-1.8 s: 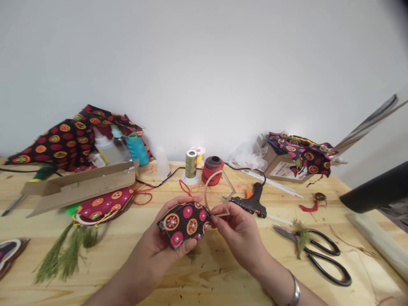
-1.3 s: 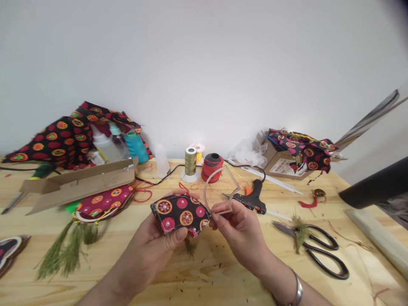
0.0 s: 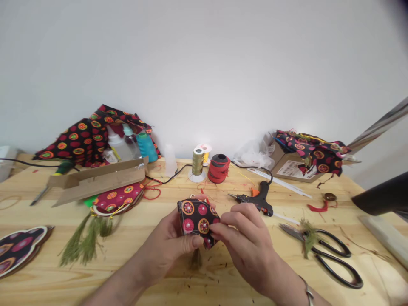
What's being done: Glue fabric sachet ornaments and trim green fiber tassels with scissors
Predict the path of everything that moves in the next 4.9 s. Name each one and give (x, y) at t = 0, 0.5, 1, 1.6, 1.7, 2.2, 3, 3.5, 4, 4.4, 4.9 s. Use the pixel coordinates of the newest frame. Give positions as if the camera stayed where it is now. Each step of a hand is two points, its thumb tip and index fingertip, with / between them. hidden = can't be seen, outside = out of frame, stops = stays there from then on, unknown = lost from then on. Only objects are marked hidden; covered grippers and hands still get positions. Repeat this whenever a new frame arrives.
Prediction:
fan-shaped black patterned sachet with tassel: (198, 222) (204, 226) (211, 241) (207, 229) (202, 221) (202, 228) (202, 226) (190, 207) (196, 212) (201, 222) (202, 236)
left hand: (204, 237)/(204, 198) (208, 241)/(208, 204) (219, 265)/(222, 228) (209, 245)/(214, 209) (204, 237)/(208, 208) (214, 255)/(212, 209) (207, 240)/(212, 209) (183, 197)/(191, 194) (190, 205)/(199, 200) (202, 222)/(208, 202) (208, 224)/(213, 217)
right hand: (222, 231)/(212, 230) (242, 209)/(239, 216) (221, 224)/(211, 217) (245, 215)/(242, 227) (240, 254)/(247, 274) (213, 238)/(207, 238) (216, 240)/(212, 251) outside (224, 214)/(224, 220) (212, 223)/(218, 226) (212, 229)/(212, 230)

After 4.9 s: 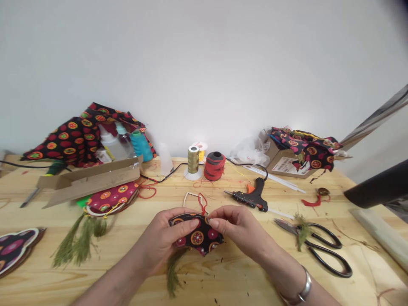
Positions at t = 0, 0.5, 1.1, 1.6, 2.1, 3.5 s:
fan-shaped black patterned sachet with tassel: (197, 233) (203, 245) (204, 246) (197, 225) (205, 215) (198, 283)
left hand: (203, 221)/(207, 214) (210, 231)/(214, 224) (210, 236)/(213, 230) (198, 211)/(203, 207) (201, 218)/(207, 214) (189, 270)/(199, 265)
right hand: (206, 226)/(207, 227) (215, 209)/(219, 217) (227, 200)/(231, 211) (215, 206)/(215, 215) (220, 202)/(223, 215) (214, 225)/(211, 235)

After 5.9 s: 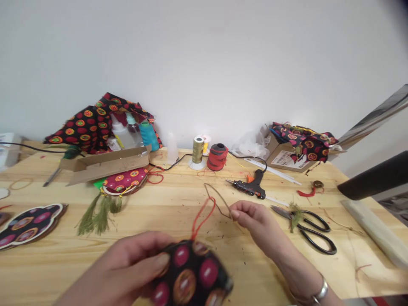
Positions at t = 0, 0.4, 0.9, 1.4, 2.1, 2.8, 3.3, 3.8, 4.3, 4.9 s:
fan-shaped black patterned sachet with tassel: (190, 276) (208, 238) stops
fan-shaped wooden outline frame: (218, 201) (245, 201) (213, 228) (208, 237) (207, 238) (208, 237) (208, 237) (208, 237) (207, 236) (196, 227)
left hand: (166, 252)/(172, 243) (198, 222)/(198, 211) (195, 217)/(196, 228) (191, 242)/(193, 228) (195, 249)/(193, 226) (196, 252)/(193, 227) (196, 250)/(194, 225) (197, 250)/(193, 226) (199, 243)/(197, 223) (188, 233)/(186, 215)
right hand: (230, 212)/(231, 219) (263, 211)/(260, 221) (239, 225)/(236, 239) (226, 230)/(221, 231) (226, 229)/(220, 231) (219, 253)/(220, 227) (221, 252)/(219, 230) (220, 251)/(218, 229) (243, 234)/(242, 217) (301, 217)/(299, 222)

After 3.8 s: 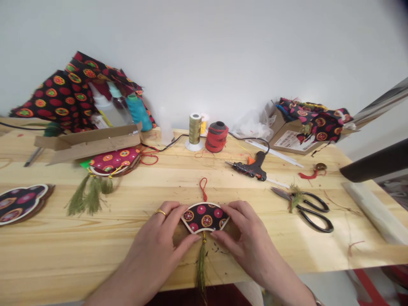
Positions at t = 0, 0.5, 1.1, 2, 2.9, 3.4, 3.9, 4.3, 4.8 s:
fan-shaped wooden outline frame: (205, 217) (203, 216) (192, 208) stops
clump of green fiber trimmings: (296, 197) (296, 197) (298, 191) (305, 167) stops
black hot glue gun: (253, 168) (253, 168) (253, 168) (253, 168) (251, 167) (279, 142) (283, 157) (268, 170) (261, 175)
left hand: (193, 229)/(189, 207) (195, 223)/(193, 204) (184, 214)/(182, 196) (184, 215)/(181, 196) (184, 215)/(181, 196) (186, 216)/(183, 195) (187, 216)/(184, 195) (187, 215)/(183, 193) (189, 218)/(184, 195)
right hand: (217, 230)/(215, 209) (241, 214)/(240, 197) (301, 198)/(298, 202) (335, 176)/(324, 176) (267, 163)/(246, 159) (274, 158)/(266, 146) (281, 170)/(268, 159) (254, 171)/(248, 167) (249, 183)/(248, 181)

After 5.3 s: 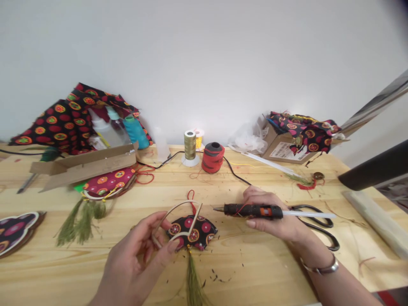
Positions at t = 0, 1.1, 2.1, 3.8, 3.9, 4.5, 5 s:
fan-shaped wooden outline frame: (179, 223) (180, 237) (189, 235) stops
black hot glue gun: (253, 211) (263, 189) (315, 55) hidden (332, 161) (280, 173) (270, 192)
red thread spool: (212, 158) (212, 158) (212, 158) (212, 158) (212, 158) (217, 150) (213, 146)
left hand: (172, 239)/(167, 216) (172, 251)/(169, 221) (186, 159)/(185, 152) (189, 153)/(185, 141) (192, 147)/(188, 139) (223, 156)/(219, 135) (202, 140)/(191, 119)
right hand: (244, 223)/(247, 220) (250, 190)/(251, 192) (311, 34)/(295, 62) unknown

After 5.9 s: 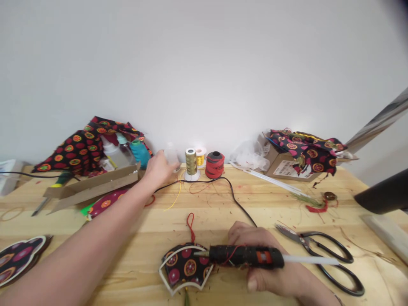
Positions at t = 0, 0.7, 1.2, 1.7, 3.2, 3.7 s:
fan-shaped wooden outline frame: (186, 268) (186, 268) (189, 267) (191, 267) (171, 241) (170, 241)
black hot glue gun: (245, 256) (252, 240) (235, 240) (245, 240) (230, 255) (230, 254)
left hand: (177, 158)/(172, 155) (174, 290)/(172, 242) (178, 276)/(176, 238) (185, 280)/(186, 237) (165, 251)/(160, 226) (165, 250)/(161, 226)
right hand: (251, 299)/(236, 271) (241, 260)/(233, 244) (225, 256)/(220, 243) (235, 254)/(229, 241) (214, 269)/(229, 269) (215, 269)/(230, 269)

